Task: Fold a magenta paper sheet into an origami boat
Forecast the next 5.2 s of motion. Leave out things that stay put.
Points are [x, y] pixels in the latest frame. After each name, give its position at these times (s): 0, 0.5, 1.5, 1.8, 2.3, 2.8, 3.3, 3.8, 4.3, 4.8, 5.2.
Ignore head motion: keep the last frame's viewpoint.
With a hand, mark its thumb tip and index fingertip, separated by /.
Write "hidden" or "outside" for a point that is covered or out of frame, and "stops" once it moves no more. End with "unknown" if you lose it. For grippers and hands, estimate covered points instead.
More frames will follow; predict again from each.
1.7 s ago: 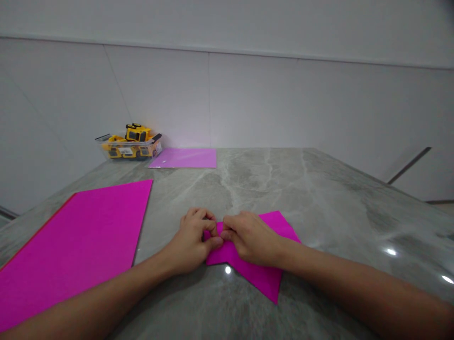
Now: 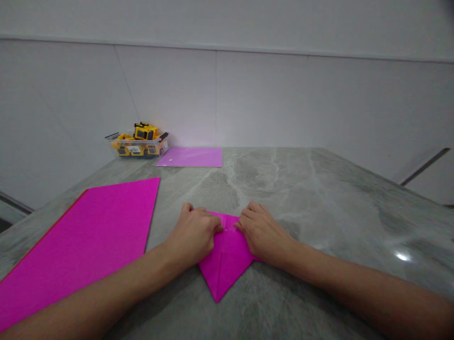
folded magenta origami paper: [225, 247] [220, 201] [217, 193] [215, 192] [214, 192] [223, 201] [229, 198] [227, 206] [225, 206] [227, 208] [226, 212]
left hand: [209, 229]/[215, 238] [201, 199]/[203, 208] [192, 185]/[189, 180] [193, 189]/[184, 176] [195, 194]/[185, 178] [201, 197]/[199, 193] [201, 211]/[220, 199] [208, 218]/[221, 209] [214, 220]/[224, 216] [213, 224]/[224, 224] [211, 227]/[221, 227]
right hand: [239, 226]/[241, 233] [255, 189]/[254, 188] [248, 207]/[239, 208] [249, 207]/[236, 200] [247, 208]/[235, 200] [249, 207]/[237, 194] [258, 209]/[242, 192] [248, 223]/[236, 200] [243, 226]/[227, 217] [250, 227]/[233, 224] [247, 233]/[236, 228]

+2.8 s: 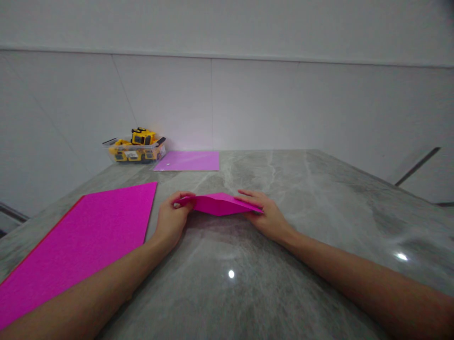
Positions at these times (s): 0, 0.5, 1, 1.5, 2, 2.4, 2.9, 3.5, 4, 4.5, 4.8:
folded magenta origami paper: [220, 204] [226, 201] [224, 209] [222, 209] [224, 211] [223, 215] [224, 223] [227, 238] stops
left hand: [198, 200]/[195, 196] [198, 215]/[216, 203] [205, 221]/[218, 212] [210, 224]/[221, 219] [209, 227]/[221, 227] [208, 231]/[218, 230] [207, 236]/[213, 238] [221, 237]/[210, 250] [220, 238]/[215, 251] [219, 240]/[212, 253] [219, 241]/[212, 254]
right hand: [246, 210]/[233, 197] [254, 212]/[238, 195] [245, 226]/[233, 203] [240, 229]/[224, 220] [247, 229]/[230, 227] [243, 235]/[233, 231] [237, 233]/[237, 236] [238, 237]/[242, 243] [234, 235]/[240, 242] [235, 239]/[241, 245] [235, 240]/[240, 245]

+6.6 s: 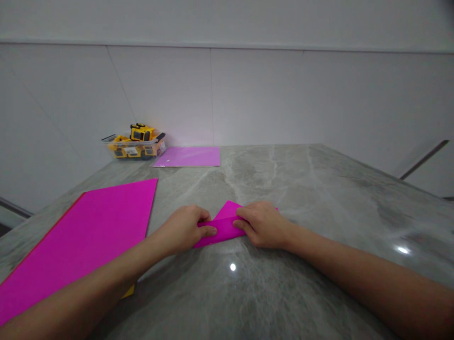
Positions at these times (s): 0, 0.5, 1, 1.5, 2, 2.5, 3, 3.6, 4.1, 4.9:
folded magenta origami paper: [226, 225] [226, 226] [226, 229] [226, 221] [228, 198] [234, 195] [233, 192] stops
left hand: [215, 230]/[200, 235] [215, 232]/[198, 239] [218, 237]/[202, 243] [228, 232]/[220, 239] [229, 214]/[227, 218] [234, 224]/[238, 228] [235, 231]/[237, 234] [236, 230]/[237, 234] [236, 232]/[235, 236] [238, 230]/[226, 237]
right hand: [236, 223]/[245, 227] [236, 224]/[244, 227] [236, 226]/[244, 230] [239, 213]/[241, 215] [246, 194]/[262, 173] [231, 204]/[237, 221] [233, 203]/[236, 220] [234, 202]/[238, 217] [229, 205]/[236, 225] [226, 211]/[239, 236]

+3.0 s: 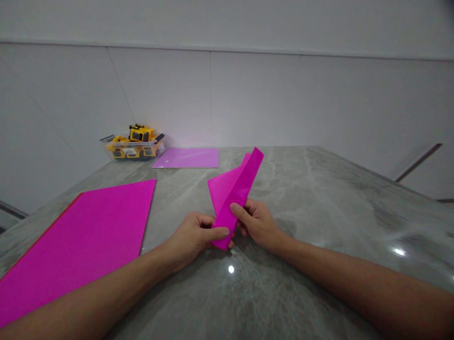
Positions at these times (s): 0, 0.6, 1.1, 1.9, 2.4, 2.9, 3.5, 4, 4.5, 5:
folded magenta origami paper: [231, 194] [234, 192] [235, 192] [233, 191] [228, 193] [232, 192] [233, 194] [237, 198] [231, 202] [231, 206]
left hand: [233, 232]/[235, 235] [234, 232]/[235, 236] [233, 233]/[233, 237] [236, 231]/[224, 238] [237, 238]/[236, 237] [237, 240]/[237, 232] [237, 239]/[231, 224] [238, 252]/[233, 231] [237, 248]/[240, 242] [235, 243]/[238, 240]
right hand: [231, 205]/[234, 221] [232, 203]/[236, 218] [227, 206]/[234, 226] [224, 212]/[237, 237] [224, 218]/[241, 239] [226, 216]/[240, 238] [225, 217]/[239, 240] [224, 230]/[236, 248] [227, 222]/[246, 247] [227, 222]/[245, 246]

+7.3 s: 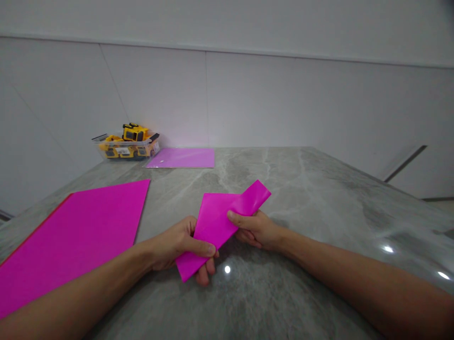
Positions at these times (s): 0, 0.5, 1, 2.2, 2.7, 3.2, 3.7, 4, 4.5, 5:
folded magenta origami paper: [220, 223] [212, 224] [210, 224] [206, 224] [206, 225] [209, 226] [213, 229] [215, 227] [220, 219] [224, 211]
left hand: [217, 251]/[216, 257] [216, 240]/[215, 245] [215, 237]/[214, 240] [212, 235]/[212, 235] [211, 236]/[212, 238] [213, 238]/[214, 237] [217, 246]/[219, 252] [219, 241]/[219, 253] [220, 233]/[213, 262] [220, 230]/[205, 278]
right hand: [230, 212]/[250, 237] [234, 206]/[250, 235] [247, 187]/[256, 226] [257, 181]/[257, 220] [246, 191]/[256, 222] [232, 207]/[248, 234] [225, 227]/[247, 252] [225, 221]/[248, 246] [227, 218]/[247, 240] [230, 205]/[246, 233]

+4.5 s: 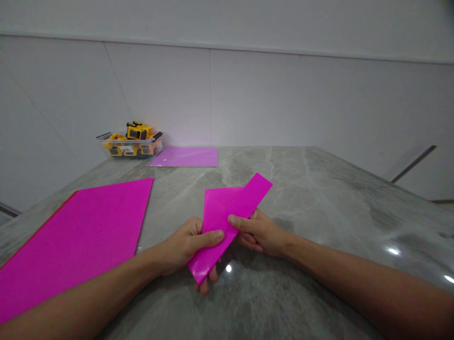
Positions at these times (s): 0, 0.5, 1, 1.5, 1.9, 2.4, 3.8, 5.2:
folded magenta origami paper: [226, 219] [229, 211] [235, 203] [235, 200] [225, 189] [231, 191] [229, 202] [225, 238]
left hand: [225, 233]/[218, 263] [225, 230]/[210, 278] [230, 234]/[240, 277] [227, 229]/[237, 273] [222, 216]/[216, 252] [228, 225]/[219, 258] [240, 254]/[244, 269] [236, 250]/[238, 245]
right hand: [232, 218]/[252, 241] [236, 205]/[252, 233] [229, 234]/[248, 266] [222, 237]/[237, 271] [217, 249]/[226, 287] [218, 258]/[208, 277] [226, 242]/[243, 264] [239, 217]/[253, 234]

